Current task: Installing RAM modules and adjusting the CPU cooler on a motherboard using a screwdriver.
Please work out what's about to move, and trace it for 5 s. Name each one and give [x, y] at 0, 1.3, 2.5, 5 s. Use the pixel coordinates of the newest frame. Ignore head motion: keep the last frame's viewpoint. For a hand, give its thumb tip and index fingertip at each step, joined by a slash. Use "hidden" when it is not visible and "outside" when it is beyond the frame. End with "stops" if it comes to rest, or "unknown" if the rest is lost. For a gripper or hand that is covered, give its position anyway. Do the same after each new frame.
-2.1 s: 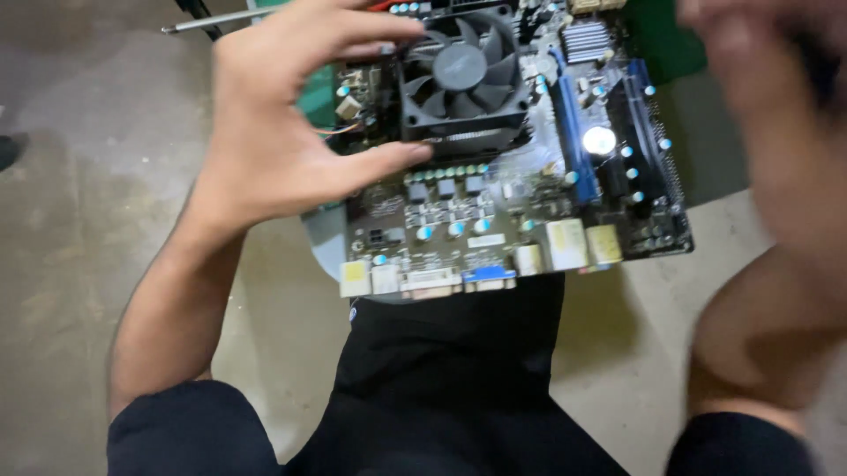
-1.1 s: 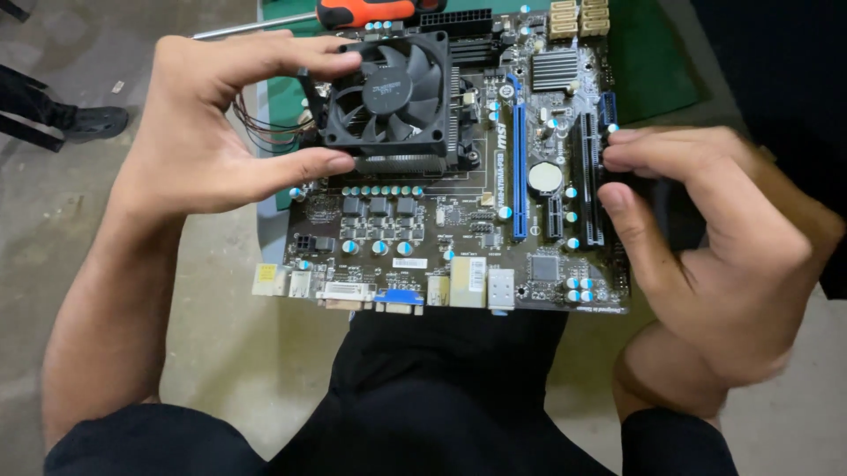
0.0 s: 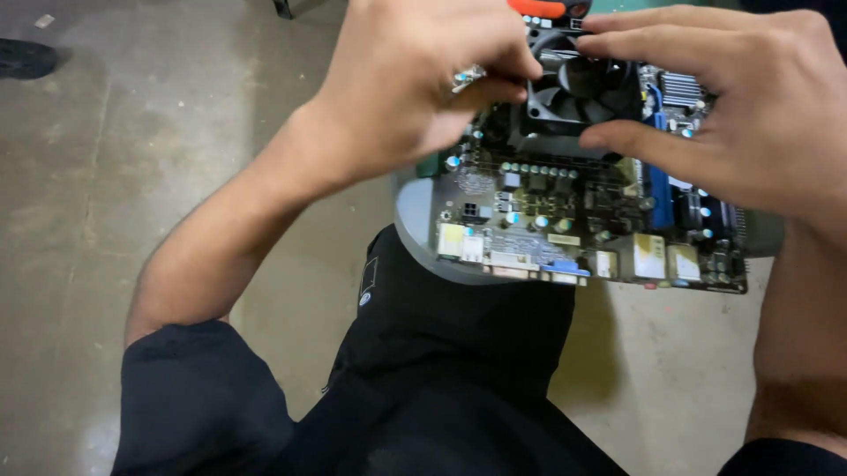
left hand: [528, 75]/[518, 76] [580, 166]/[640, 42] [539, 84]/[538, 68] [534, 65]/[537, 62]
right hand: [584, 143]/[591, 41] [721, 64]/[722, 52] [601, 143]/[612, 47] [609, 135]/[623, 59]

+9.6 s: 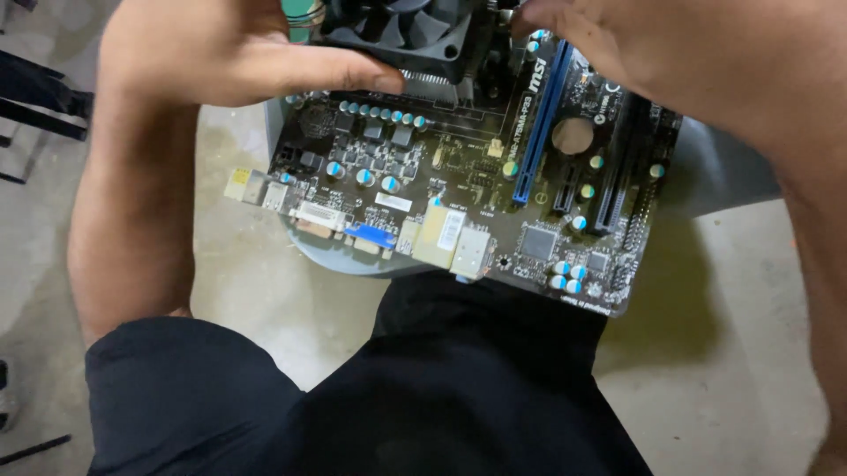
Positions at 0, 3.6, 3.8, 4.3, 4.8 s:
MSI motherboard: hidden [522, 122] [521, 120] [517, 111] [511, 98]
black CPU cooler fan with heatsink: hidden [465, 11] [463, 8] outside outside

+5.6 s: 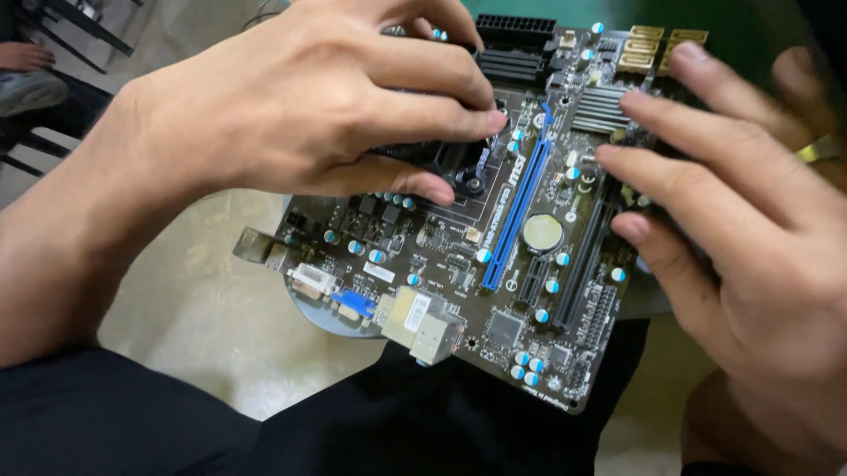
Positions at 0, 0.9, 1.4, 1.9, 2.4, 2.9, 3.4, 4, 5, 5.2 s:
MSI motherboard: [479, 201] [464, 194] [458, 76] [490, 62] [473, 37] [478, 26] [477, 36] [457, 10] [453, 81] [458, 92]
black CPU cooler fan with heatsink: [430, 139] [420, 130] [423, 80] [437, 38] [437, 61] outside [441, 29] [399, 13] [409, 80] [414, 91]
left hand: [453, 206]/[486, 125] [458, 205]/[469, 125] [467, 185]/outside [476, 115]/outside [462, 143]/outside outside outside outside [368, 141]/[364, 16] [362, 152]/[362, 23]
right hand: [619, 209]/[604, 155] [614, 201]/[565, 155] [607, 17]/outside [479, 60]/[729, 25] outside [506, 51]/[515, 81] [513, 85]/[499, 96] [506, 57]/[522, 53] [501, 74]/[495, 67] [503, 101]/[500, 88]

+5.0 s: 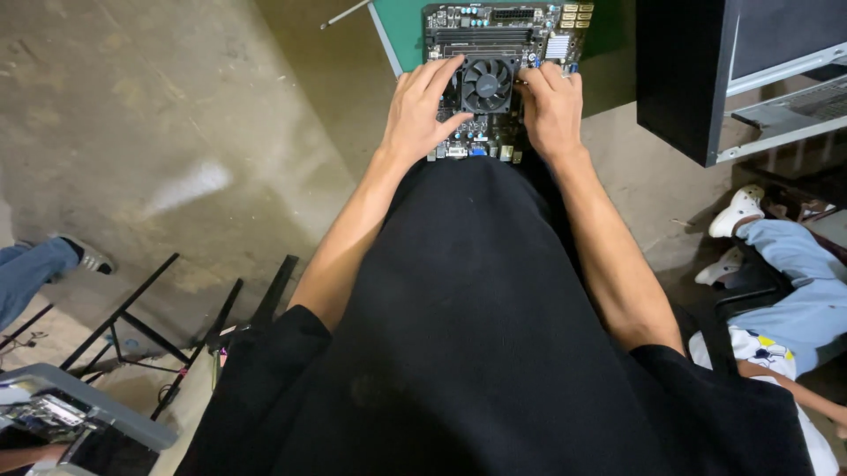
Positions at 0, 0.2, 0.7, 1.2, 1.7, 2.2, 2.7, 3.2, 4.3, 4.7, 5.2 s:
MSI motherboard: [503, 82] [503, 83] [500, 86] [488, 95] [497, 98] stops
black CPU cooler fan with heatsink: [486, 86] [486, 88] [487, 92] [472, 103] [475, 101] [473, 106] [475, 113] [469, 108] [470, 105] [478, 110] [479, 120]
left hand: [474, 115]/[461, 58] [473, 121]/[461, 63] [464, 100]/[457, 62] [455, 95]/[457, 79] [459, 98]/[449, 113] [459, 101]/[458, 116] [445, 87]/[452, 119] [447, 110]/[461, 117] [461, 90]/[447, 117] [468, 109]/[466, 110] [463, 126]/[463, 130]
right hand: [522, 80]/[521, 79] [521, 83]/[521, 81] [524, 110]/[521, 94] [494, 109]/[495, 92] [489, 105]/[490, 67] [484, 120]/[491, 71] [493, 118]/[487, 64] [487, 118]/[467, 78] [486, 118]/[468, 79] [496, 135]/[483, 86] [497, 136]/[477, 98]

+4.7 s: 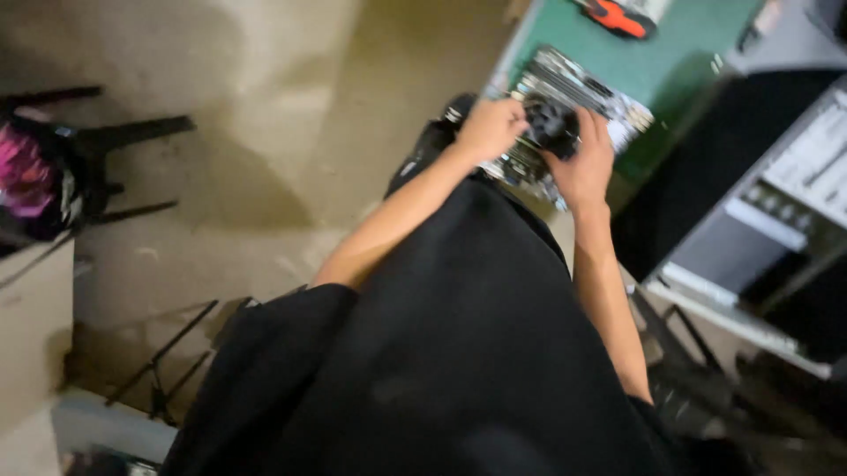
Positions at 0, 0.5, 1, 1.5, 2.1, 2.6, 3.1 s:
left hand: [526, 125]/[523, 124] [519, 129]/[514, 132] [515, 132]/[509, 135] [524, 126]/[518, 142] [493, 94]/[496, 99] [516, 119]/[518, 105] [528, 148]/[567, 111]
right hand: [543, 153]/[575, 109] [548, 152]/[569, 110] [553, 145]/[618, 116] [546, 154]/[583, 118] [571, 137]/[600, 105] unknown

